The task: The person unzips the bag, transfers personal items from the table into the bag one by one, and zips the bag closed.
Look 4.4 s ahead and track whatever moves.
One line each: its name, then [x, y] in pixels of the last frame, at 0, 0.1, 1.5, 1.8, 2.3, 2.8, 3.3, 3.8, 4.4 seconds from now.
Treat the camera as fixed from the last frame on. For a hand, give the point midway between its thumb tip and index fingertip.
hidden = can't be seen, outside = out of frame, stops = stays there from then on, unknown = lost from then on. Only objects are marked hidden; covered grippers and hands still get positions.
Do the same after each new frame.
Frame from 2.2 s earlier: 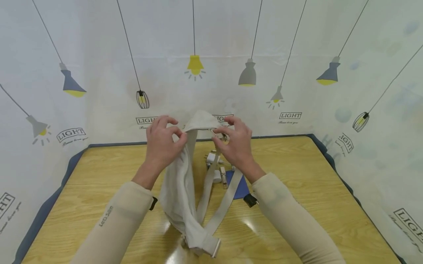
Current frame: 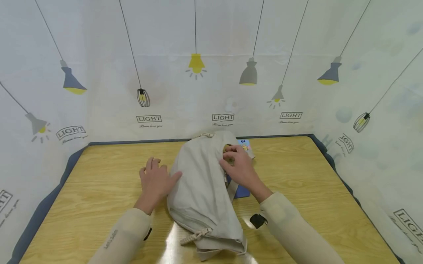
light grey sling bag: [200, 191] [200, 191] [169, 202] [171, 204] [173, 207] [173, 206] [175, 204] stops
left hand: [177, 170] [175, 173] [146, 175] [169, 163] [172, 173] [169, 167] [176, 155] [186, 156] [187, 149]
right hand: [221, 157] [220, 157] [197, 162] [185, 153] [184, 154] [188, 152] [195, 152] [197, 151] [194, 156]

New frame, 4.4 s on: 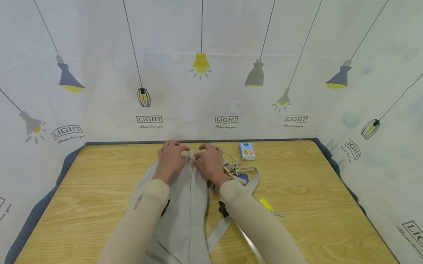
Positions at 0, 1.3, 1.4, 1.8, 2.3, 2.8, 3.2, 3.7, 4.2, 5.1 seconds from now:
left hand: [188, 151] [176, 150] [175, 150] [171, 148] [169, 150] [184, 171] [183, 181] [181, 173] [171, 162] [158, 152]
right hand: [196, 159] [195, 157] [195, 157] [194, 166] [196, 171] [199, 168] [197, 170] [198, 169] [199, 168] [197, 177]

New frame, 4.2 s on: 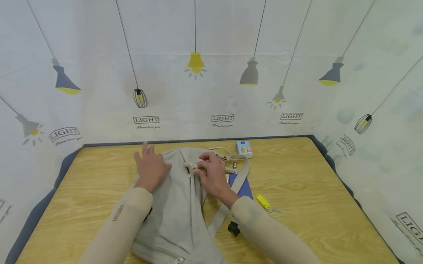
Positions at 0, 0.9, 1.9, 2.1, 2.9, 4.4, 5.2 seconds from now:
light grey sling bag: [172, 207] [171, 204] [170, 199] [170, 198] [170, 199] [172, 203] [165, 191]
left hand: [168, 161] [155, 152] [146, 149] [145, 148] [156, 150] [177, 174] [152, 156]
right hand: [196, 167] [194, 176] [202, 197] [203, 201] [201, 211] [192, 174] [198, 171]

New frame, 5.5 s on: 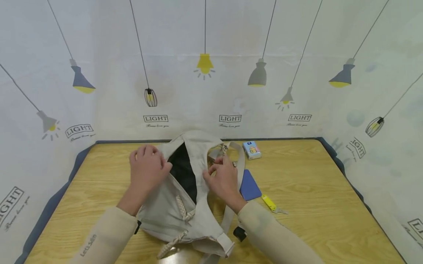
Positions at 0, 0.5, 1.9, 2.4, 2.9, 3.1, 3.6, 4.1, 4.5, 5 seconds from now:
light grey sling bag: [177, 191] [180, 192] [156, 185] [144, 187] [146, 188] [145, 188] [148, 190] stops
small white charger plug: [222, 183] [222, 183] [222, 183] [222, 183] [222, 183] [222, 183] [220, 183] [219, 182] [210, 172] [182, 162]
left hand: [165, 164] [171, 176] [137, 155] [128, 156] [131, 159] [132, 159] [137, 161] [138, 161] [140, 161] [144, 159]
right hand: [207, 172] [206, 172] [190, 178] [195, 175] [227, 173] [223, 178] [223, 181] [221, 181] [213, 172] [187, 163]

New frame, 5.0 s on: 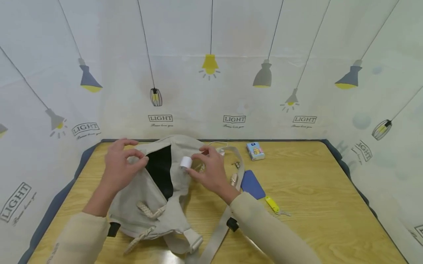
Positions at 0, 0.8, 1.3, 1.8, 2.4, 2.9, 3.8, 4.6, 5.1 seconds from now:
light grey sling bag: [153, 189] [161, 184] [162, 183] [162, 184] [160, 184] [161, 184] [160, 184] [162, 186] [163, 187]
small white charger plug: [186, 162] [173, 154] [171, 159] [169, 162] stops
rose gold lipstick tube: [234, 180] [234, 180] [234, 180] [234, 180] [234, 180] [234, 180] [233, 183] [223, 170] [189, 157]
left hand: [149, 158] [155, 148] [154, 150] [153, 150] [146, 154] [145, 154] [146, 156] [150, 158] [153, 159]
right hand: [191, 163] [179, 154] [178, 158] [178, 158] [201, 155] [234, 163] [232, 177] [225, 171] [198, 158]

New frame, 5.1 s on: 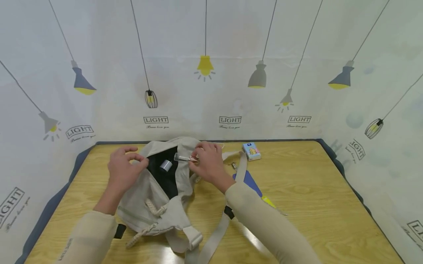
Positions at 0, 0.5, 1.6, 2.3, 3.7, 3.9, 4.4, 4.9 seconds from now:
rose gold lipstick tube: [185, 158] [179, 156] [173, 165] hidden hidden hidden hidden hidden
blue card holder: [251, 184] [251, 184] [251, 184] [251, 184] [249, 183] [250, 183] [256, 181] [269, 170]
right hand: [194, 159] [183, 158] [178, 164] [208, 154] [248, 182] [249, 181] [255, 171] [267, 164]

